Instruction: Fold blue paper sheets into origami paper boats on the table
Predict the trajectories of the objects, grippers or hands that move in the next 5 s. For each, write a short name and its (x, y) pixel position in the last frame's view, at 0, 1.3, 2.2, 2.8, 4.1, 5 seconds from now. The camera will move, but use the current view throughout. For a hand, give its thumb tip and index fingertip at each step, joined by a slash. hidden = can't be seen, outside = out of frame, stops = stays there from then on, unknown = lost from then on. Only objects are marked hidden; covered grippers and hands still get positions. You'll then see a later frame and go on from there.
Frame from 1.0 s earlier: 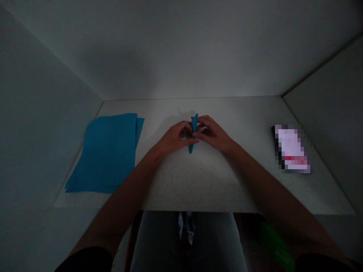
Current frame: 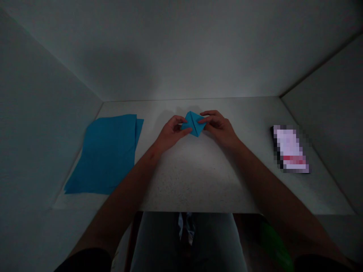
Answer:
blue origami paper boat: (193, 124) (190, 119) (190, 120) (184, 125) (260, 110) (260, 110)
blue origami paper sheet: (108, 153) (108, 153) (108, 153) (108, 153) (108, 153) (191, 116)
left hand: (191, 129)/(185, 123) (188, 124)/(180, 118) (163, 108)/(175, 115) (155, 105)/(171, 110) (190, 129)/(190, 132) (165, 106)/(177, 114)
right hand: (202, 126)/(200, 124) (210, 117)/(214, 112) (215, 112)/(206, 119) (205, 137)/(206, 134) (122, 141)/(139, 138) (213, 103)/(224, 103)

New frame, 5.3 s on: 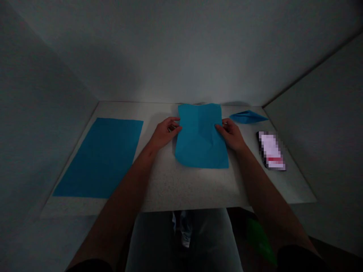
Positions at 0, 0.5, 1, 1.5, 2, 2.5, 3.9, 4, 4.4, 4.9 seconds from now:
blue origami paper sheet: (201, 136) (198, 123) (202, 119) (198, 139) (197, 142) (191, 144) (196, 144) (196, 144) (195, 145) (197, 141)
left hand: (182, 128)/(180, 121) (176, 120)/(173, 118) (181, 127)/(177, 124) (175, 125)/(176, 125) (194, 149)/(194, 138) (181, 127)/(176, 123) (188, 145)/(191, 139) (187, 144)/(189, 136) (188, 149)/(184, 132) (190, 146)/(183, 136)
right hand: (215, 125)/(219, 125) (217, 129)/(219, 124) (221, 125)/(221, 125) (217, 126)/(214, 127) (214, 126)/(210, 123) (202, 142)/(197, 137) (207, 145)/(204, 143) (207, 144)/(206, 140) (206, 150)/(209, 141) (209, 144)/(212, 139)

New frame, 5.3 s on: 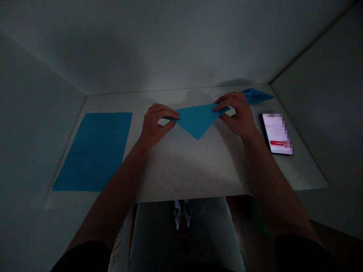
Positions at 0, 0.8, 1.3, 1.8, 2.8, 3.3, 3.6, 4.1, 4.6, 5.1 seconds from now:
blue origami paper sheet: (197, 119) (194, 127) (194, 133) (194, 132) (197, 117) (190, 117) (191, 120) (197, 117) (195, 102) (192, 104)
left hand: (174, 120)/(177, 120) (176, 127)/(169, 114) (178, 134)/(171, 119) (179, 133)/(172, 120) (177, 125)/(174, 105) (171, 116)/(165, 108) (171, 116)/(169, 113) (171, 118)/(173, 112) (173, 112)/(166, 113) (176, 117)/(169, 113)
right hand: (214, 113)/(211, 110) (201, 126)/(201, 113) (202, 133)/(202, 116) (202, 134)/(204, 113) (212, 112)/(215, 107) (213, 114)/(215, 109) (212, 112)/(216, 111) (215, 110)/(215, 106) (213, 109)/(217, 106) (209, 112)/(213, 106)

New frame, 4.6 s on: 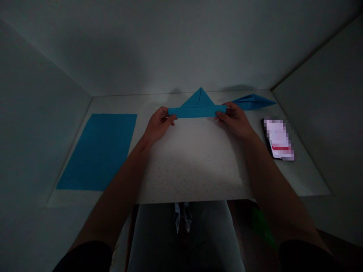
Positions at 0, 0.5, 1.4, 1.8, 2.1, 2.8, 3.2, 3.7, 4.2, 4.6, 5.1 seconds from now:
blue origami paper sheet: (199, 106) (196, 108) (197, 110) (198, 115) (201, 116) (199, 117) (200, 118) (204, 116) (190, 126) (192, 132) (192, 130)
left hand: (177, 116)/(170, 116) (180, 120)/(173, 116) (180, 122)/(175, 121) (178, 121)/(175, 122) (180, 124)/(177, 125) (188, 130)/(192, 117) (186, 126)/(190, 113) (193, 129)/(195, 114) (177, 122)/(182, 115) (180, 134)/(182, 129) (181, 127)/(182, 121)
right hand: (216, 114)/(220, 111) (213, 117)/(216, 110) (213, 116)/(219, 111) (214, 116)/(219, 111) (212, 115)/(217, 108) (195, 128)/(195, 111) (195, 125)/(200, 107) (199, 119)/(196, 116) (199, 124)/(196, 114) (204, 134)/(202, 128) (203, 128)/(205, 125)

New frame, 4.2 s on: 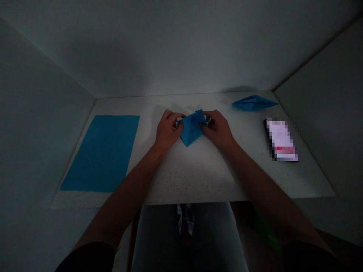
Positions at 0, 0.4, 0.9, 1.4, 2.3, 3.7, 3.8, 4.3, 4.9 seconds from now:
left hand: (179, 123)/(184, 116) (182, 135)/(184, 130) (183, 129)/(184, 122) (187, 137)/(189, 125) (193, 132)/(189, 111) (193, 136)/(195, 121) (194, 137)/(195, 121) (183, 128)/(190, 115) (189, 126)/(187, 119)
right hand: (201, 125)/(198, 115) (207, 135)/(204, 129) (205, 129)/(207, 126) (204, 128)/(205, 124) (206, 120)/(205, 114) (194, 133)/(190, 117) (193, 134)/(190, 118) (199, 126)/(196, 116) (197, 127)/(199, 118)

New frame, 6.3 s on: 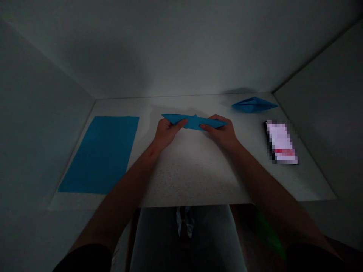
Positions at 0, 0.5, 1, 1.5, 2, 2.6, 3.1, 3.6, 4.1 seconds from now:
blue origami paper sheet: (194, 122) (184, 121) (181, 119) (225, 116) (249, 112) (256, 113) stops
blue origami paper sheet: (103, 153) (103, 153) (103, 153) (103, 153) (103, 153) (103, 153) (93, 131) (194, 100) (189, 128)
left hand: (188, 120)/(183, 125) (160, 103)/(166, 111) (150, 102)/(164, 110) (153, 103)/(167, 111) (168, 108)/(173, 114) (185, 124)/(187, 125) (187, 123)/(187, 125) (147, 103)/(173, 109) (173, 116)/(169, 106)
right hand: (199, 126)/(205, 126) (207, 120)/(195, 128) (202, 129)/(198, 129) (245, 115)/(241, 117) (266, 105)/(267, 107) (123, 135)/(136, 118) (110, 109)/(116, 100) (223, 89)/(223, 82) (211, 121)/(215, 101)

